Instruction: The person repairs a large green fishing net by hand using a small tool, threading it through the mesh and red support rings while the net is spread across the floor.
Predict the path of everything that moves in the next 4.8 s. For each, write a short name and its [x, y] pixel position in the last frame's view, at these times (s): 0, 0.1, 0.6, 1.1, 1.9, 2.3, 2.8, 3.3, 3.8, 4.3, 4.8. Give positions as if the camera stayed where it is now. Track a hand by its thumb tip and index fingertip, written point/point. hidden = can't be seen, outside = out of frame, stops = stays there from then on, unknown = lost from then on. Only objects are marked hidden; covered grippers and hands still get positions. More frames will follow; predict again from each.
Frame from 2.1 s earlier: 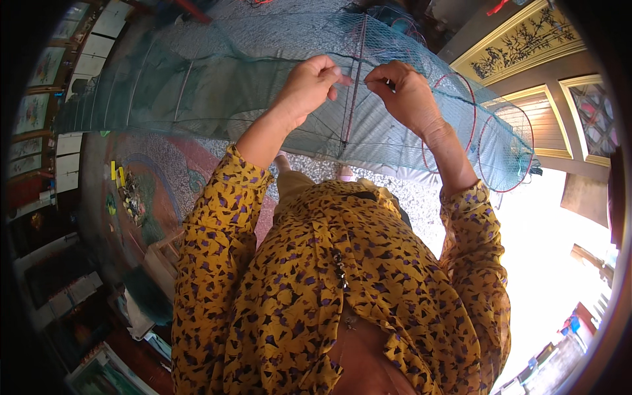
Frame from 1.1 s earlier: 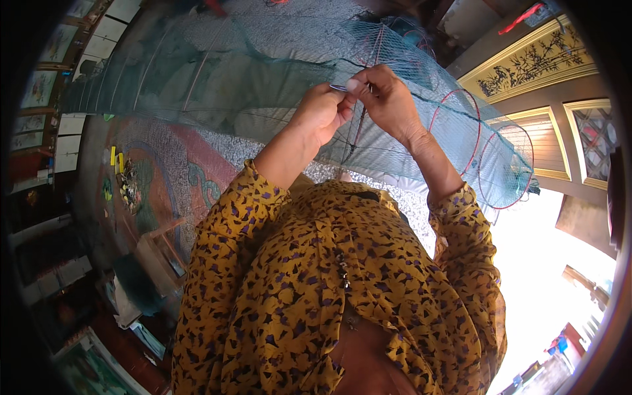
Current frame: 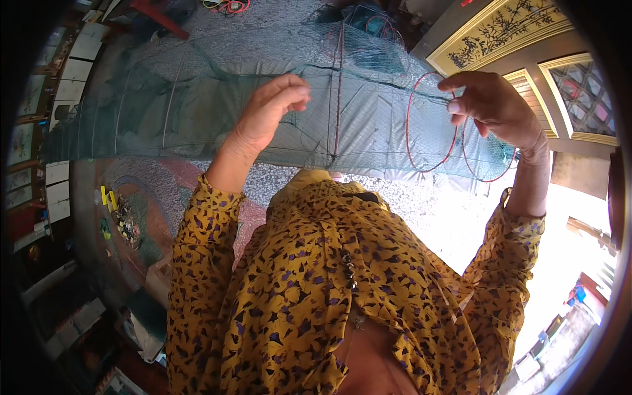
netting needle with dark twine: [453, 96] [440, 95] [391, 95] [347, 98] [356, 122] [341, 116] [324, 97] [306, 77] hidden hidden hidden
long green fishing net trap: [252, 107] [249, 105] [274, 102] [256, 118] [248, 129] [252, 128] [256, 125] [253, 123] [257, 122] [253, 131] [250, 120]
left hand: [300, 91]/[307, 94] [311, 86]/[319, 90] [344, 68]/[345, 77] [314, 84]/[317, 91] [298, 76]/[301, 81] [329, 114]/[329, 112] [329, 106]/[328, 107] [328, 98]/[331, 98] [353, 100]/[350, 104] [331, 69]/[338, 77] [332, 60]/[334, 70]
right hand: [452, 93]/[445, 82] [479, 75]/[473, 68] [400, 88]/[399, 86] [344, 105]/[349, 90] [341, 124]/[343, 117] [339, 116]/[343, 104] [304, 108]/[306, 100] [303, 82]/[326, 48] unknown

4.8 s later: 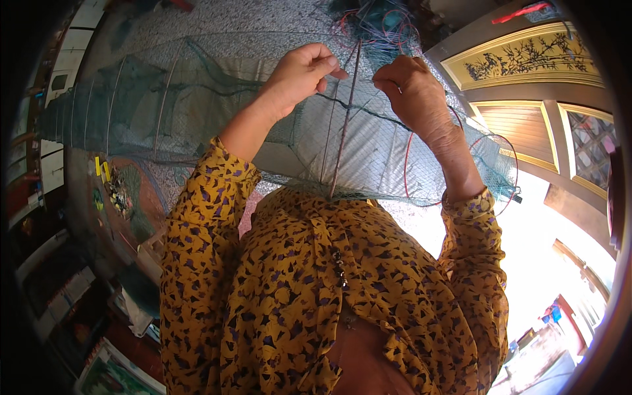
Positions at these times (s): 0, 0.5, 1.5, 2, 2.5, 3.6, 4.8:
netting needle with dark twine: hidden [348, 80] [453, 44] [546, 36] hidden [344, 64] hidden
long green fishing net trap: [252, 109] [246, 110] [243, 110] [249, 111] [247, 112] [237, 117] [245, 110]
left hand: [337, 58]/[338, 68] [311, 54]/[313, 61] [316, 81]/[321, 81] [355, 100]/[356, 77] [334, 60]/[336, 68] [295, 37]/[301, 41] [338, 66]/[341, 57]
right hand: [381, 81]/[378, 79] [333, 79]/[339, 70] [323, 81]/[326, 78] unknown

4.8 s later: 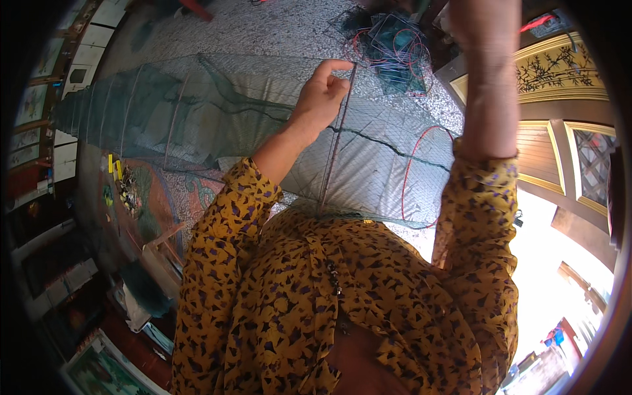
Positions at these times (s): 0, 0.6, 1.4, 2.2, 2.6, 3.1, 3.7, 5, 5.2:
netting needle with dark twine: hidden [382, 63] [347, 72] [441, 67] [487, 71] [390, 93] [376, 79] [542, 17] [510, 24]
long green fishing net trap: [257, 123] [256, 129] [258, 132] [255, 131] [259, 133] [266, 139] [282, 137] [259, 134] [254, 142]
left hand: [347, 83]/[350, 75] [315, 49]/[320, 54] [319, 60]/[324, 66] [349, 76]/[349, 76] [337, 53]/[338, 60] [347, 43]/[347, 52] [355, 63]/[354, 69] [351, 66]/[353, 71] [341, 56]/[342, 66]

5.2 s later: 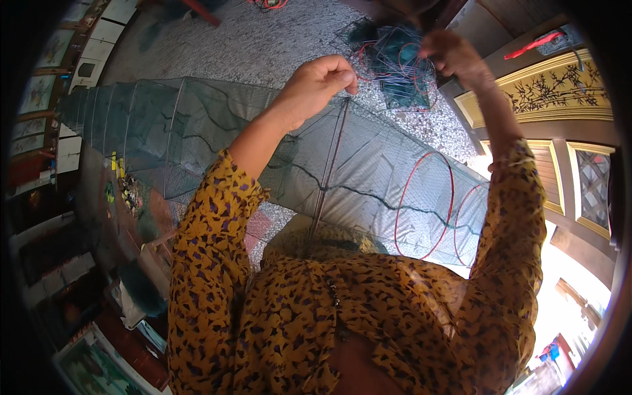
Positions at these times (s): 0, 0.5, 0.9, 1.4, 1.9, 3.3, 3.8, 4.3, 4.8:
netting needle with dark twine: [519, 48] [442, 73] [460, 57] [405, 188] [387, 177] [301, 124] [513, 366] [565, 298] [422, 134]
long green fishing net trap: [265, 153] [256, 137] [288, 108] [280, 120] [285, 119] [284, 106] [286, 115] [278, 122] [277, 117]
left hand: [353, 74]/[354, 84] [408, 142]/[397, 154] [349, 141]/[347, 150] [339, 119]/[343, 130] [361, 136]/[361, 137] [367, 118]/[369, 106] [365, 122]/[361, 120] [370, 136]/[371, 139] [356, 107]/[359, 118]
right hand: [424, 47]/[425, 54] [445, 76]/[441, 83] [464, 63]/[454, 63] [386, 182]/[386, 177] [374, 166]/[386, 166] [291, 130]/[299, 122] unknown

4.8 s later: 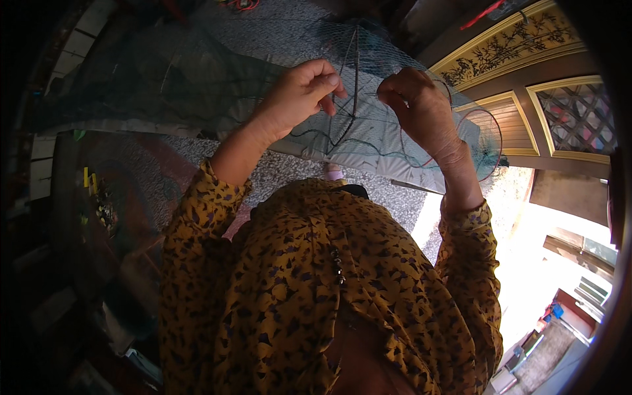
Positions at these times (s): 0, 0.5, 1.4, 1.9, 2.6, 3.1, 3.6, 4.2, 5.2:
netting needle with dark twine: [403, 102] [373, 98] [337, 93] [249, 43] [398, 45] [369, 82] [327, 81] [307, 87] hidden
long green fishing net trap: [257, 91] [255, 88] [253, 89] [240, 90] [235, 86] [238, 88] [231, 90] [233, 93] [235, 81]
left hand: [336, 77]/[340, 89] [326, 79]/[327, 90] [321, 91]/[328, 94] [321, 90]/[321, 90] [295, 65]/[300, 71] [313, 70]/[313, 76] [288, 56]/[291, 59] [302, 87]/[306, 86] [280, 71]/[291, 78]
right hand: [390, 92]/[388, 91] [359, 102]/[362, 93] [334, 95]/[335, 90] [266, 49]/[272, 40] [401, 49]/[398, 41] [355, 82]/[353, 80] [312, 86]/[318, 78] [312, 89]/[315, 81] [453, 39]/[450, 42]

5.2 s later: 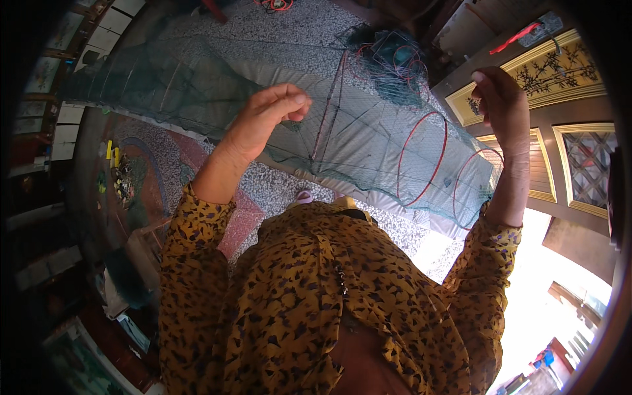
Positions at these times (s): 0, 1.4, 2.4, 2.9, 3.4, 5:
netting needle with dark twine: hidden [345, 95] hidden hidden hidden [324, 90]
long green fishing net trap: [252, 101] [259, 96] [245, 110] [254, 106] [250, 106] [244, 116]
left hand: [294, 96]/[305, 103] [313, 73]/[316, 81] [307, 112]/[311, 114] [330, 98]/[326, 90] [322, 76]/[329, 80] [311, 91]/[318, 92]
right hand: [472, 79]/[470, 81] [336, 96]/[341, 91] [317, 117]/[317, 111] unknown

